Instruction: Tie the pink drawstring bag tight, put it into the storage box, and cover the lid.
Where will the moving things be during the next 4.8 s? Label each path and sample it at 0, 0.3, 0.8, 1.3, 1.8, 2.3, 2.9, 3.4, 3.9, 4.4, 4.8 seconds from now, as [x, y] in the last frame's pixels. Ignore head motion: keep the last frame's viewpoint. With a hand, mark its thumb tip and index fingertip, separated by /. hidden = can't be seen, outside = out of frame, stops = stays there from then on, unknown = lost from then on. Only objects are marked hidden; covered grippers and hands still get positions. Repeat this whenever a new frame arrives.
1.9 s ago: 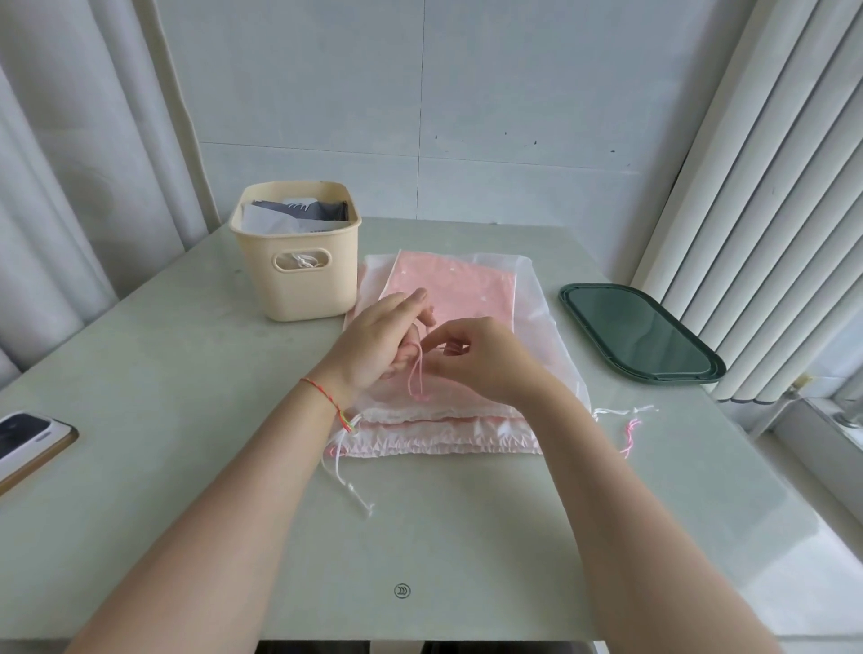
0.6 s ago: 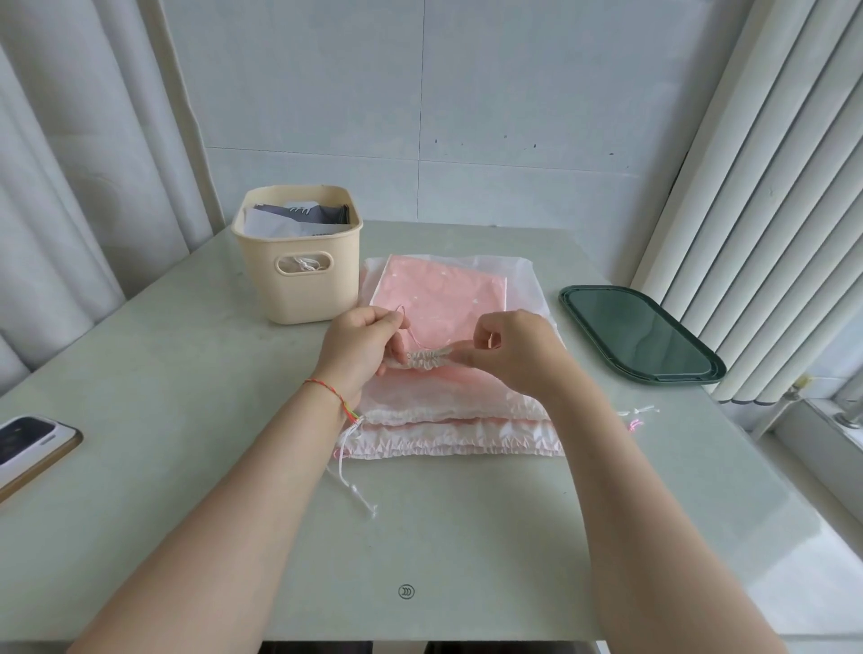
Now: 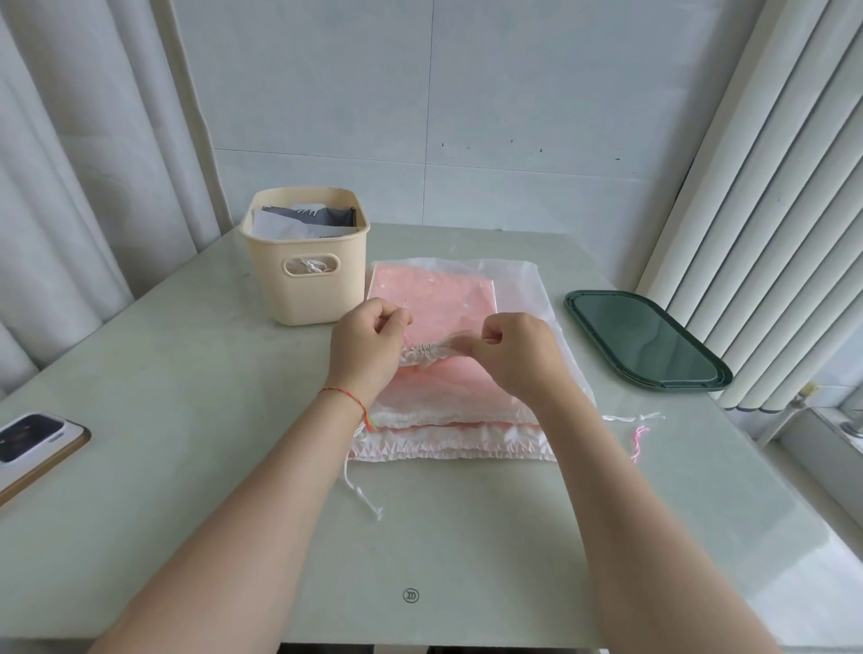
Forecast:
small pink drawstring bag: [431, 313] [432, 306] [438, 313] [458, 323] [449, 310] [456, 312] [450, 307] [451, 308] [460, 319] [454, 318] [441, 304]
left hand: [400, 313]/[411, 322] [460, 353]/[467, 354] [448, 330]/[443, 362] [428, 312]/[431, 339] [430, 319]/[442, 329] [426, 324]/[436, 330] [434, 343]/[444, 324] [441, 334]/[432, 326] [425, 333]/[421, 340] [407, 334]/[404, 343] [420, 292]/[426, 313]
right hand: [449, 337]/[505, 346] [449, 314]/[472, 340] [483, 320]/[459, 310] [518, 305]/[501, 301] [449, 331]/[448, 321] [436, 350]/[437, 355] [462, 341]/[455, 326] [445, 347]/[441, 322] [536, 313]/[510, 309] [502, 320]/[486, 334] [463, 354]/[466, 349]

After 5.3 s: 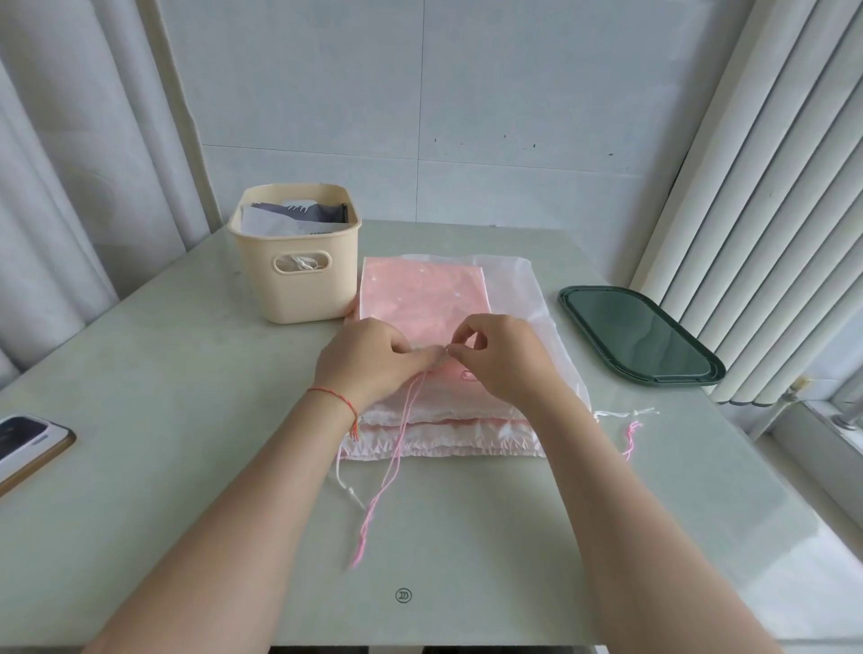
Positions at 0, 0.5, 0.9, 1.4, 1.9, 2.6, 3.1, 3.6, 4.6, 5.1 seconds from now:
small pink drawstring bag: [426, 305] [440, 308] [449, 308] [437, 311] [452, 318] [453, 310] [476, 307] [484, 305] [482, 313] [488, 315]
left hand: [441, 347]/[387, 374] [416, 340]/[416, 351] [422, 317]/[422, 337] [436, 334]/[441, 356] [428, 334]/[432, 363] [419, 325]/[418, 321] [425, 328]/[417, 333] [436, 342]/[436, 346] [431, 338]/[429, 324] [428, 356]/[428, 358]
right hand: [453, 344]/[457, 350] [474, 325]/[467, 332] [466, 334]/[463, 343] [464, 336]/[448, 326] [500, 317]/[493, 281] [433, 346]/[442, 332] [436, 341]/[438, 337] [441, 327]/[440, 323] [443, 349]/[440, 367] [438, 349]/[436, 372]

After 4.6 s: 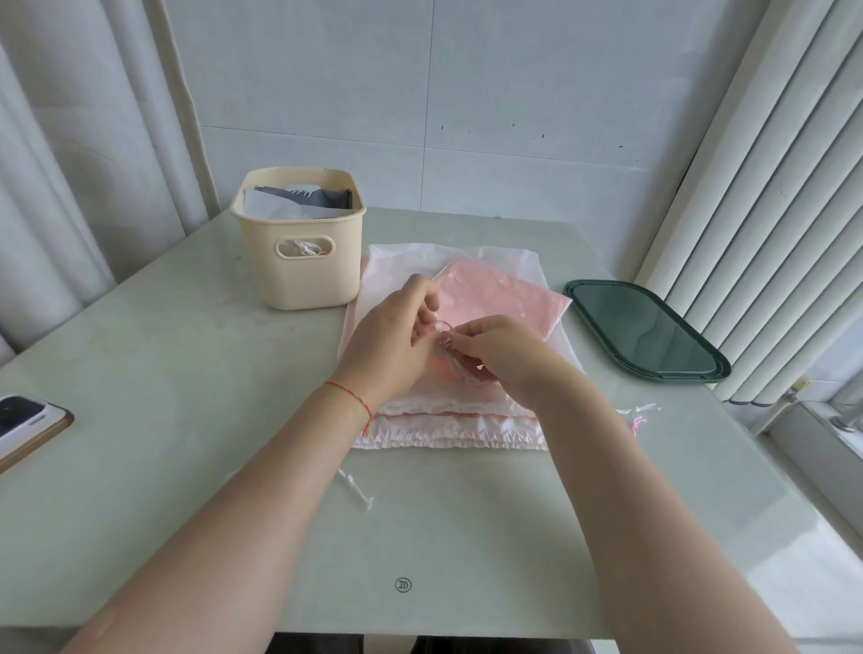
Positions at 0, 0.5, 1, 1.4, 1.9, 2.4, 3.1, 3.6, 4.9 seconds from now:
small pink drawstring bag: [488, 303] [495, 306] [489, 301] [475, 303] [452, 315] [434, 330] [438, 333] [444, 339] [338, 171]
left hand: [435, 327]/[434, 313] [431, 346]/[432, 348] [438, 336]/[422, 355] [415, 332]/[400, 345] [395, 328]/[405, 330] [391, 316]/[396, 323] [419, 303]/[428, 294] [433, 299]/[437, 283] [250, 218]/[235, 191]
right hand: [447, 339]/[444, 357] [442, 339]/[440, 362] [459, 329]/[460, 333] [489, 318]/[488, 323] [466, 313]/[463, 318] [474, 314]/[494, 311] [465, 305]/[502, 321] [456, 292]/[472, 288] [336, 132]/[338, 97]

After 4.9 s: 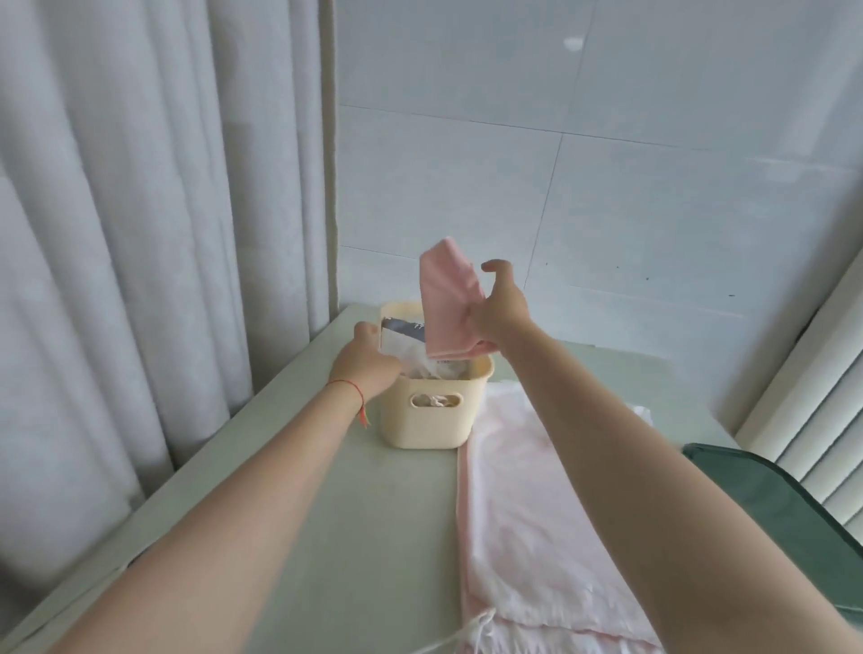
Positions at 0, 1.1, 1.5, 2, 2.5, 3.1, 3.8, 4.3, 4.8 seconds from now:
small pink drawstring bag: [450, 302] [424, 370] [405, 331] stops
translucent white drawstring bag: [537, 496] [537, 496] [537, 496] [537, 496] [572, 420] [567, 423] [572, 423] [575, 430] [572, 421]
left hand: [388, 365]/[374, 334] [410, 375]/[416, 367] [485, 329]/[501, 338] [558, 495]/[558, 483] [516, 480]/[522, 479] [509, 463]/[489, 457] [478, 453]/[480, 456] [494, 474]/[470, 485] [506, 458]/[502, 478]
right hand: [481, 303]/[482, 270] [427, 373]/[429, 370] [529, 349]/[510, 337] [601, 641]/[562, 508] [588, 484]/[592, 477] [651, 483]/[684, 495] [710, 498]/[706, 487] [720, 510]/[706, 517] [679, 515]/[714, 541]

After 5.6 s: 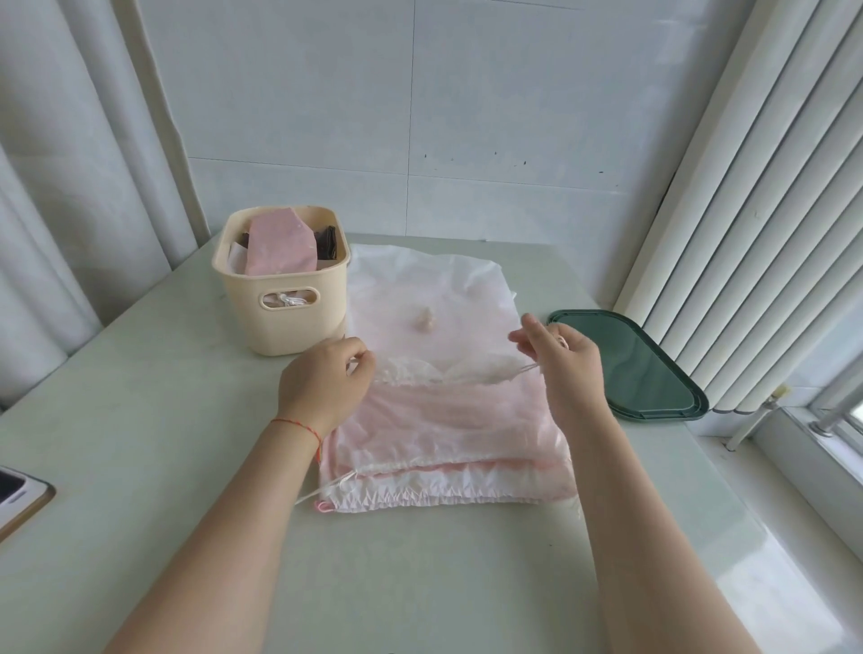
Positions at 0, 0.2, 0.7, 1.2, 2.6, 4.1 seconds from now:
translucent white drawstring bag: [431, 316] [429, 317] [431, 321] [430, 315] [448, 277] [431, 285]
left hand: [361, 351]/[359, 370] [370, 349]/[364, 367] [331, 340]/[327, 361] [399, 366]/[345, 386] [436, 282]/[421, 304] [418, 301]/[424, 310]
right hand: [525, 320]/[544, 357] [501, 322]/[541, 354] [528, 340]/[556, 367] [488, 358]/[518, 363] [404, 326]/[412, 324] [466, 332]/[457, 331]

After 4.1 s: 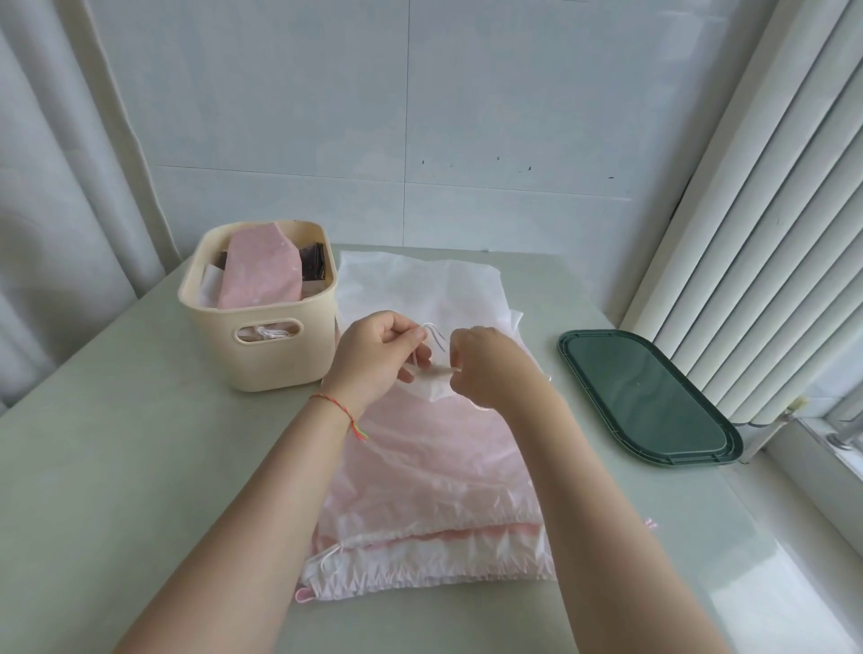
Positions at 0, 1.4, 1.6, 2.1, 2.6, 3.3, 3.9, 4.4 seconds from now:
translucent white drawstring bag: [429, 313] [419, 322] [425, 323] [432, 320] [435, 320] [441, 322] [454, 327] [451, 340]
left hand: [415, 332]/[422, 343] [449, 360]/[440, 390] [448, 360]/[449, 387] [430, 341]/[445, 364] [424, 325]/[432, 360] [406, 325]/[419, 344] [445, 356]/[444, 386] [421, 351]/[426, 376]
right hand: [469, 366]/[459, 362] [485, 278]/[464, 278] [495, 302]/[485, 304] [447, 342]/[435, 335] [456, 332]/[458, 341] [509, 327]/[534, 339] [459, 369]/[462, 370] [441, 272]/[458, 261]

